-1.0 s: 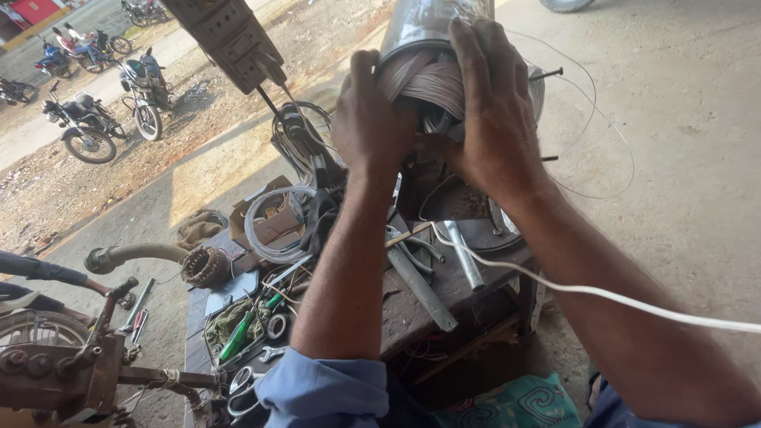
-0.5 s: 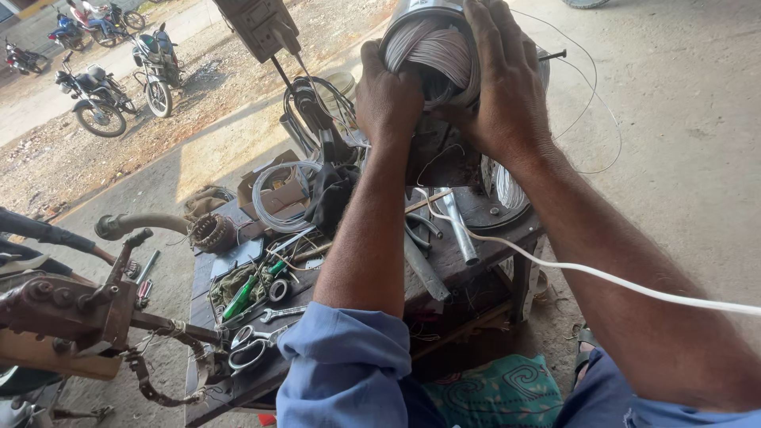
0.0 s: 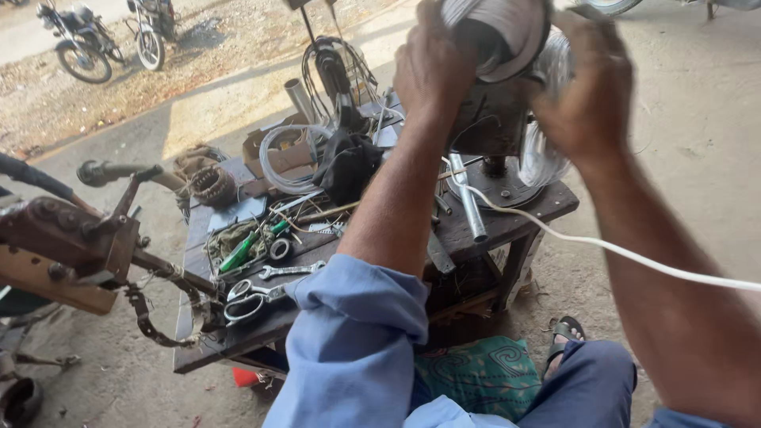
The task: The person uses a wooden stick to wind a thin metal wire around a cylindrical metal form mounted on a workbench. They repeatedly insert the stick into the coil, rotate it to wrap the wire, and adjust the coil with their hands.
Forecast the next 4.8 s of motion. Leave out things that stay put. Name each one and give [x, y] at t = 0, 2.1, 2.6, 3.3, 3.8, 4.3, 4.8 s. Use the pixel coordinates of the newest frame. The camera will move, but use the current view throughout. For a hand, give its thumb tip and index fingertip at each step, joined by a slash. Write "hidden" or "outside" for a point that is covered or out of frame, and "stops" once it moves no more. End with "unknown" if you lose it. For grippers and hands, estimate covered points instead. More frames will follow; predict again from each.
long wooden stick: [345, 208] [323, 163] [420, 135] [640, 71] [567, 35] [548, 40] [579, 59]
left hand: [462, 29]/[438, 8] [307, 170]/[319, 164] unknown

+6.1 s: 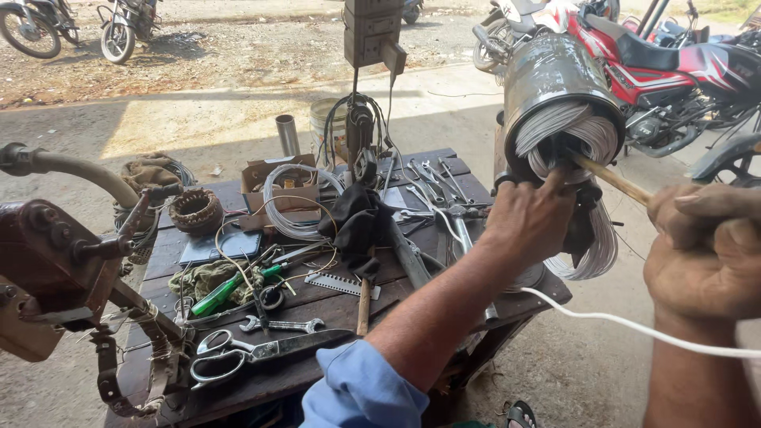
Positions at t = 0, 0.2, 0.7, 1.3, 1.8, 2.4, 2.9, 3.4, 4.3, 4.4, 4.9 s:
long wooden stick: [624, 185] [618, 185] [604, 172] [660, 226] [619, 191] [618, 168] [612, 157] [640, 175] [618, 204] [632, 214] [602, 205]
left hand: [557, 222]/[559, 191] [567, 228]/[563, 201] [578, 239]/[580, 216] [591, 228]/[585, 206] [578, 231]/[582, 211] [580, 224]/[582, 210] [587, 219]/[587, 205] [578, 223]/[580, 207] [574, 231]/[578, 220] [586, 233]/[583, 225] [552, 243]/[551, 228]
right hand: [724, 222]/[674, 207] [688, 212]/[661, 202] [673, 190]/[640, 187] [612, 177]/[602, 167] [701, 273]/[682, 269] [692, 195]/[665, 202] [646, 176]/[631, 195] [694, 223]/[663, 223] [683, 252]/[637, 239] [712, 288]/[658, 270] [679, 265]/[639, 248]

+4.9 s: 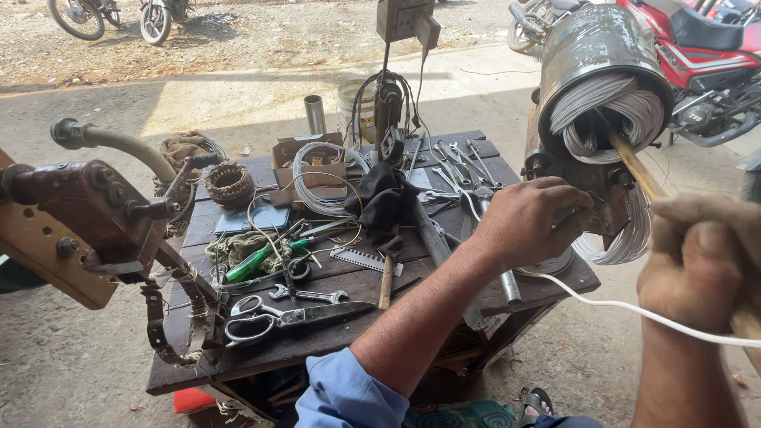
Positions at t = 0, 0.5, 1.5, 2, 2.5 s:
long wooden stick: [644, 178] [682, 237] [676, 236] [711, 205] [711, 186]
left hand: [586, 221]/[585, 206] [553, 158]/[547, 123] [578, 107]/[625, 67] [548, 139]/[520, 99] [551, 128]/[524, 117]
right hand: [727, 241]/[682, 224] outside/[722, 331] outside/[757, 352] outside outside

